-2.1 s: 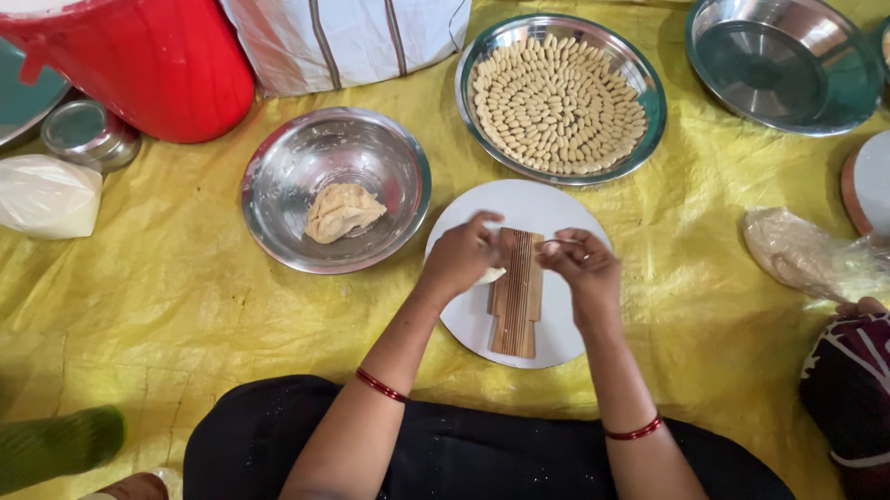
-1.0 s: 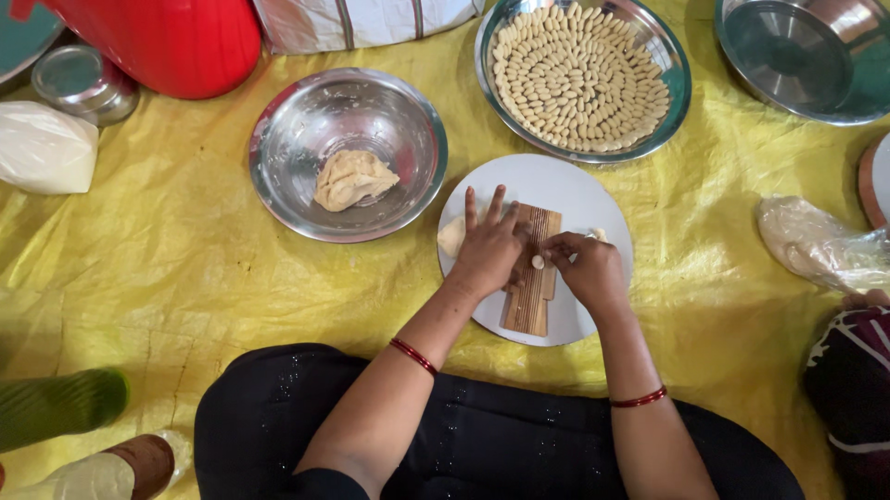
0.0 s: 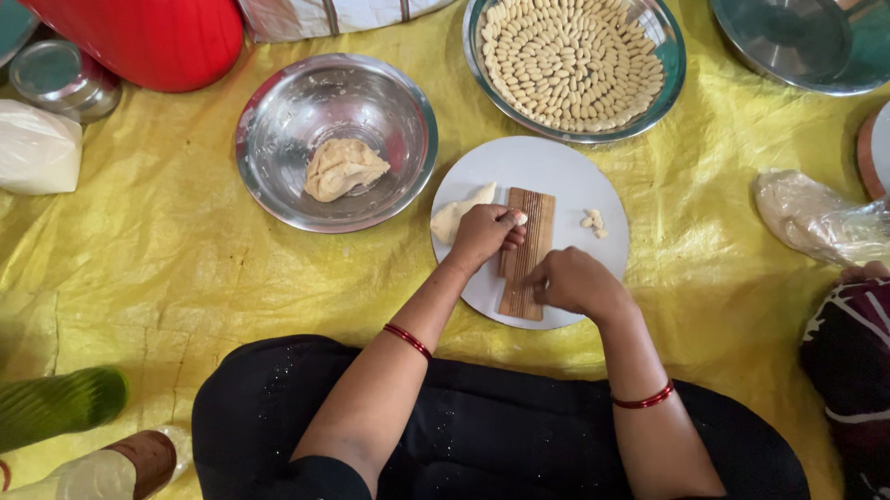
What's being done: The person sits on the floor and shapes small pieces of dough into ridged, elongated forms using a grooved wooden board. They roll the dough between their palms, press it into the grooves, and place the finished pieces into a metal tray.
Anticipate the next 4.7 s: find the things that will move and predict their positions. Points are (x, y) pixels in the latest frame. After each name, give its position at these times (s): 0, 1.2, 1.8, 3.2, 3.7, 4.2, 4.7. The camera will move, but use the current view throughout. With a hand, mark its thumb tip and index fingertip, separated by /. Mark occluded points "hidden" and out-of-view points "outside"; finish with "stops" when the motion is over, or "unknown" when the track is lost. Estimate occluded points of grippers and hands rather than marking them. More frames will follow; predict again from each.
small dough piece: (520, 218) (519, 222) (534, 233) (542, 210) (540, 190) (551, 162) (551, 162)
left hand: (519, 216)/(523, 224) (520, 218)/(523, 224) (529, 222)/(526, 207) (520, 256)/(516, 230) (510, 252)/(508, 213) (513, 256)/(513, 215) (524, 221)/(534, 210)
right hand: (538, 304)/(524, 293) (534, 311)/(530, 313) (540, 232)/(539, 224) (535, 203)/(553, 176) (541, 194)/(548, 184) (584, 183)/(586, 159) (601, 251)/(614, 247)

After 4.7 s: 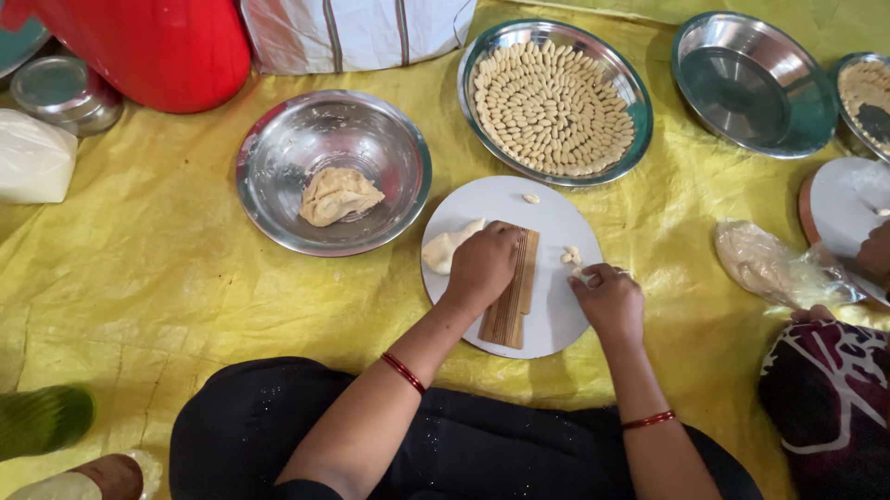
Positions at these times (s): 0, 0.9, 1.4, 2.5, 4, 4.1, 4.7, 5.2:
small dough piece: (578, 275) hidden hidden (533, 280) hidden hidden hidden (508, 286)
left hand: (510, 247)/(518, 237) (514, 248)/(555, 249) (459, 212)/(492, 208) (490, 211)/(537, 206) (549, 286)/(578, 243) (506, 245)/(561, 223) (499, 229)/(553, 259) (477, 206)/(553, 210)
right hand: (575, 280)/(586, 277) (517, 255)/(517, 215) (573, 329)/(590, 327) (539, 294)/(549, 277) (491, 300)/(520, 233) (480, 312)/(508, 243) (486, 320)/(499, 241) (516, 300)/(516, 272)

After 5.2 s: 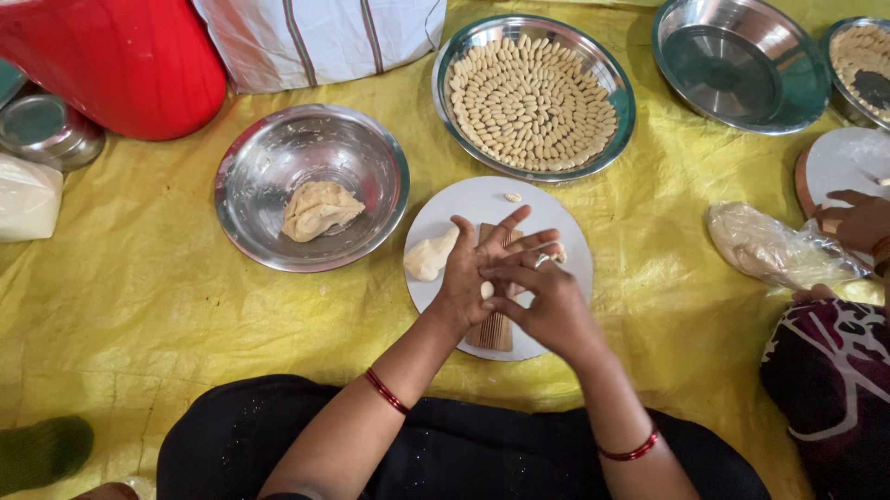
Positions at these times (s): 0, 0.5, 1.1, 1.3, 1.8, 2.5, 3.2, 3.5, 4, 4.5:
small dough piece: (487, 290) (481, 283) (511, 263) (507, 264) (497, 267) (505, 246) (515, 219) stops
small dough piece: (553, 257) (553, 257) hidden hidden hidden hidden hidden hidden (560, 264) (537, 279)
left hand: (448, 211)/(528, 209) (450, 215)/(498, 210) (481, 286)/(472, 240) (487, 290)/(470, 241) (493, 306)/(469, 242) (480, 294)/(466, 246) (477, 289)/(467, 245) (477, 292)/(467, 243) (492, 277)/(485, 268) (500, 234)/(507, 227)
right hand: (495, 304)/(493, 275) (481, 289)/(479, 275) (511, 263)/(513, 257) (501, 265)/(505, 258) (497, 269)/(505, 253) (500, 241)/(511, 225) (517, 221)/(521, 211) (516, 220)/(531, 208) (562, 277)/(573, 265) (532, 292)/(547, 278)

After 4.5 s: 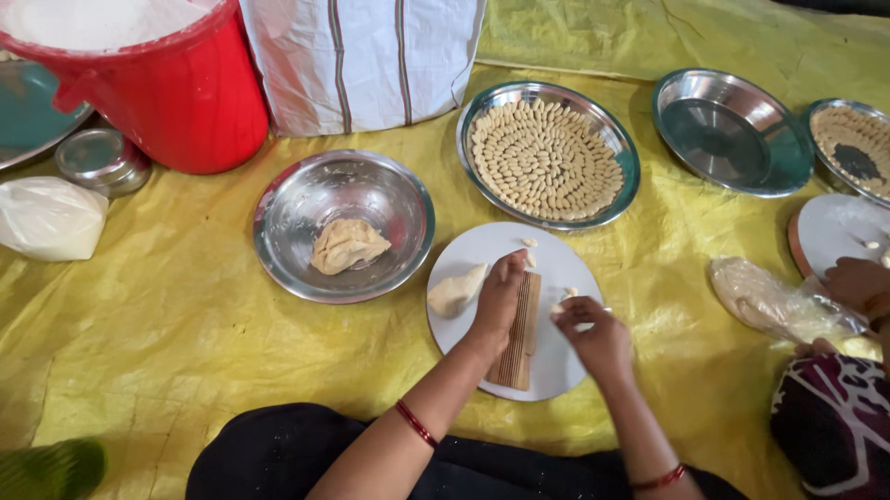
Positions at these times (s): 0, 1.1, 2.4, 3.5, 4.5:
small dough piece: (558, 308) hidden (528, 333) (524, 302) (527, 282)
left hand: (526, 265)/(530, 260) (563, 318)/(558, 270) (505, 275)/(556, 288) (507, 339)/(503, 282) (508, 342)/(503, 279)
right hand: (552, 321)/(565, 310) (484, 356)/(500, 274) (554, 311)/(558, 248) (525, 303)/(532, 295) (525, 283)/(536, 270)

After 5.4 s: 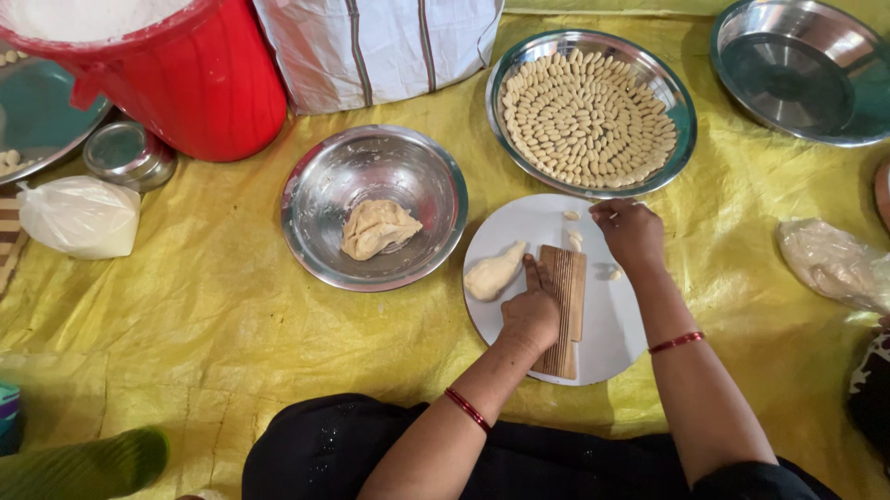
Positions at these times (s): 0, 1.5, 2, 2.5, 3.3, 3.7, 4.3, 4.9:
left hand: (537, 312)/(534, 259) (544, 308)/(534, 262) (540, 312)/(532, 260) (540, 289)/(536, 269) (555, 259)/(596, 248) (536, 250)/(579, 236) (570, 269)/(628, 268) (540, 252)/(577, 297)
right hand: (589, 220)/(591, 212) (596, 207)/(594, 197) (624, 213)/(606, 203) (644, 286)/(629, 265) (526, 323)/(537, 247) (512, 330)/(534, 251) (530, 343)/(547, 253) (550, 326)/(541, 251)

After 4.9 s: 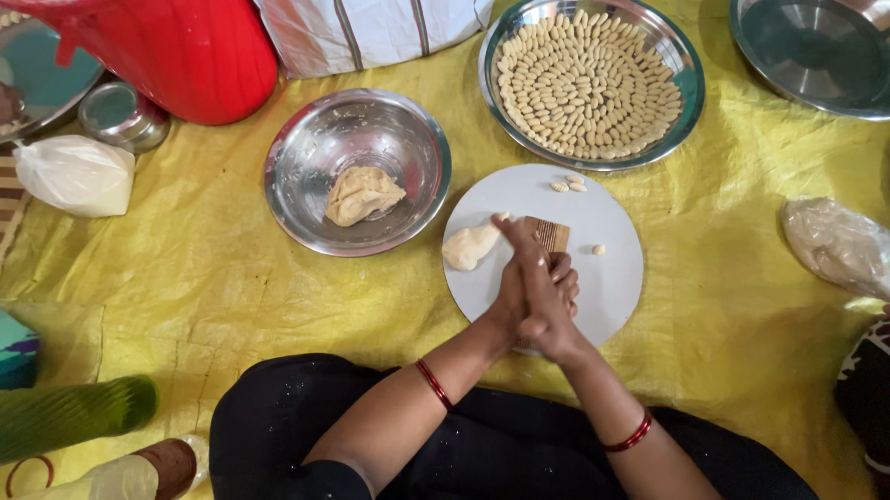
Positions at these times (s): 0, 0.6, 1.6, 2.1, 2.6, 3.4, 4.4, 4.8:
small dough piece: hidden (512, 278) (539, 249) (542, 231) (581, 193) stops
small dough piece: (598, 250) (598, 250) hidden hidden (606, 246) (563, 257) hidden hidden
left hand: (519, 224)/(553, 271) (477, 194)/(548, 194) (519, 286)/(525, 232) (519, 284)/(526, 231) (524, 266)/(527, 238) (513, 201)/(555, 200) (518, 224)/(554, 192) (497, 208)/(551, 185)
right hand: (514, 298)/(514, 222) (509, 285)/(525, 267) (539, 249)/(563, 219) (554, 234)/(585, 202) (598, 256)/(610, 235) (565, 259)/(575, 243) (497, 265)/(511, 188) (522, 254)/(530, 178)

